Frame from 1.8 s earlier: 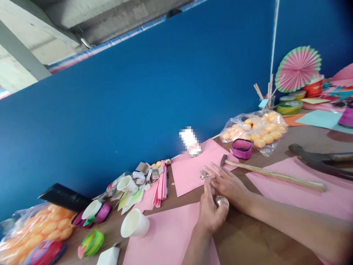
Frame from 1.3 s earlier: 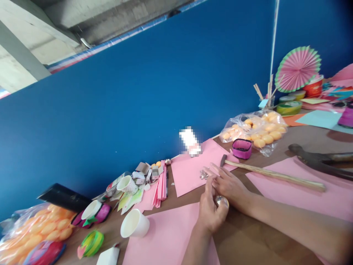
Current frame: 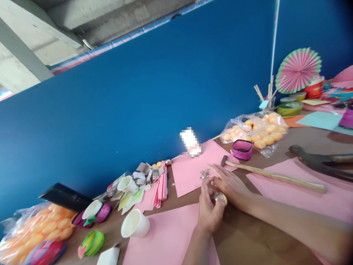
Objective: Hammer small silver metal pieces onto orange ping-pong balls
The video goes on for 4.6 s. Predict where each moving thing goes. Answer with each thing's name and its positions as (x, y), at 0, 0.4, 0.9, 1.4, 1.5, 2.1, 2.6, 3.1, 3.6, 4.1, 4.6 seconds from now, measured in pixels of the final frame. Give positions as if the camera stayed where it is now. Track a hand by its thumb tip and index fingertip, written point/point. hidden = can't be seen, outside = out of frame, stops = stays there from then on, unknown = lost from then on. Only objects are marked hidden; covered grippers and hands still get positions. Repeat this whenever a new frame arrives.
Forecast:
orange ping-pong ball with silver studs: (220, 198) (209, 183) (205, 179) stops
left hand: (222, 195)/(213, 179) (207, 185)/(204, 175) (209, 185)/(202, 175) (208, 184)/(201, 174) (207, 183)/(200, 174) (207, 184)/(202, 177) (205, 183)/(202, 179) (202, 182)/(201, 178) (205, 182)/(203, 178) stops
right hand: (216, 183)/(211, 180) (218, 176)/(215, 178) (217, 174)/(214, 175) (216, 175)/(215, 177) (216, 175)/(215, 177) (215, 179)/(213, 180) (214, 180)/(212, 181) (214, 178)/(213, 179) (213, 180)/(213, 183) (212, 181)/(213, 185) (212, 182)/(214, 187)

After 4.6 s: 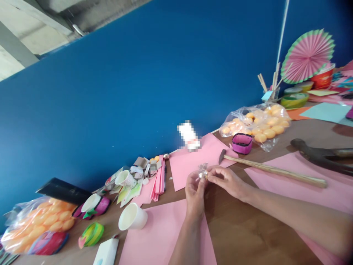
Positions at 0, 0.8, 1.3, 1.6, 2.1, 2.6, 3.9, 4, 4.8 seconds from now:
orange ping-pong ball with silver studs: (203, 174) (203, 173) (204, 173) (204, 174) (205, 174) (204, 175) (203, 175) (198, 174) (195, 174)
small wooden-handled hammer: (269, 169) (269, 169) (269, 169) (269, 169) (269, 169) (269, 169) (269, 169) (270, 169) (255, 159)
left hand: (204, 178)/(201, 172) (204, 179)/(200, 168) (205, 178)/(202, 169) (205, 178)/(202, 169) (206, 179)/(203, 167) (205, 178)/(203, 168) (200, 177)/(201, 172) (196, 176)/(197, 173) (193, 175)/(189, 169)
right hand: (209, 176)/(211, 182) (209, 176)/(210, 181) (209, 177)/(210, 176) (209, 177)/(207, 172) (209, 176)/(207, 172) (209, 174)/(208, 173) (213, 172)/(210, 169) (220, 166)/(217, 165) (230, 158)/(218, 156)

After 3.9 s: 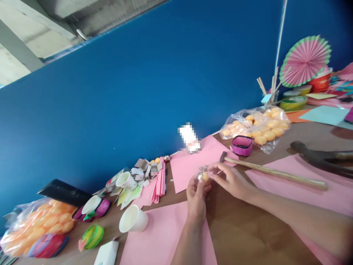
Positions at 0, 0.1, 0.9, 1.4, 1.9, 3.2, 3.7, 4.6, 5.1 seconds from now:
orange ping-pong ball with silver studs: (204, 177) (199, 176) (196, 176) (197, 178) (197, 177) (197, 178) (198, 177) (195, 177) (193, 177)
small wooden-handled hammer: (270, 172) (271, 171) (255, 161) (238, 170) (239, 168) (240, 170) (238, 170) (263, 163) (260, 168)
left hand: (201, 179)/(202, 173) (197, 178)/(198, 175) (193, 177)/(190, 171) (198, 178)/(194, 169) (197, 178)/(195, 170) (197, 178)/(192, 169) (200, 178)/(195, 171) (195, 178)/(193, 175) (192, 177)/(192, 175)
right hand: (213, 174)/(211, 171) (220, 168)/(218, 167) (231, 160)/(219, 158) (221, 170)/(206, 165) (222, 169)/(207, 163) (222, 170)/(208, 164) (221, 171)/(207, 166) (238, 158)/(224, 155) (212, 176)/(202, 173)

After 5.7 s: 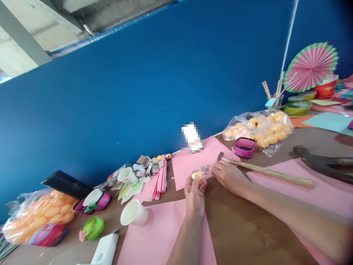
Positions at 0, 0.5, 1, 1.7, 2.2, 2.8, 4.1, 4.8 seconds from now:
orange ping-pong ball with silver studs: (197, 176) (201, 176) (203, 176) (205, 176) stops
left hand: (196, 176)/(196, 172) (204, 178)/(196, 169) (203, 177)/(199, 169) (207, 178)/(202, 169) (209, 180)/(203, 170) stops

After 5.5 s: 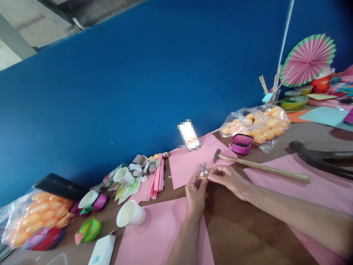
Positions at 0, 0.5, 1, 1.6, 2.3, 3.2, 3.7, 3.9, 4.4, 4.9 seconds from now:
orange ping-pong ball with silver studs: (204, 174) (204, 175) (203, 175) (202, 176) (195, 176) (200, 175) stops
left hand: (208, 178)/(201, 167) (208, 179)/(202, 167) (207, 177)/(204, 167) (199, 175)/(199, 169) (193, 174)/(192, 169) (197, 176)/(197, 169) (196, 175)/(194, 167) (199, 175)/(196, 168) (202, 175)/(199, 168) (203, 176)/(200, 168)
right hand: (209, 176)/(211, 176) (209, 175)/(207, 171) (210, 174)/(208, 171) (210, 171)/(208, 169) (213, 170)/(207, 171) (215, 170)/(212, 172) (210, 172)/(209, 174) (209, 174)/(208, 175) (210, 172)/(210, 174) (210, 171)/(211, 173)

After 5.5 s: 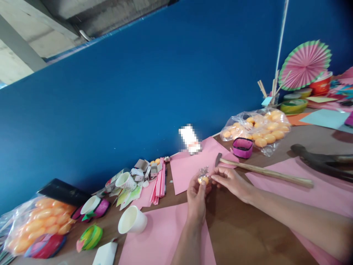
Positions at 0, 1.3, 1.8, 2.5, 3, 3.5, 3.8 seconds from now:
left hand: (204, 180)/(201, 173) (209, 183)/(202, 172) stops
right hand: (212, 176)/(211, 177) (211, 179)/(211, 181) (210, 181)/(211, 183) (210, 182)/(211, 184) (210, 183)/(211, 185) (211, 182)/(212, 183) (211, 181)/(212, 182)

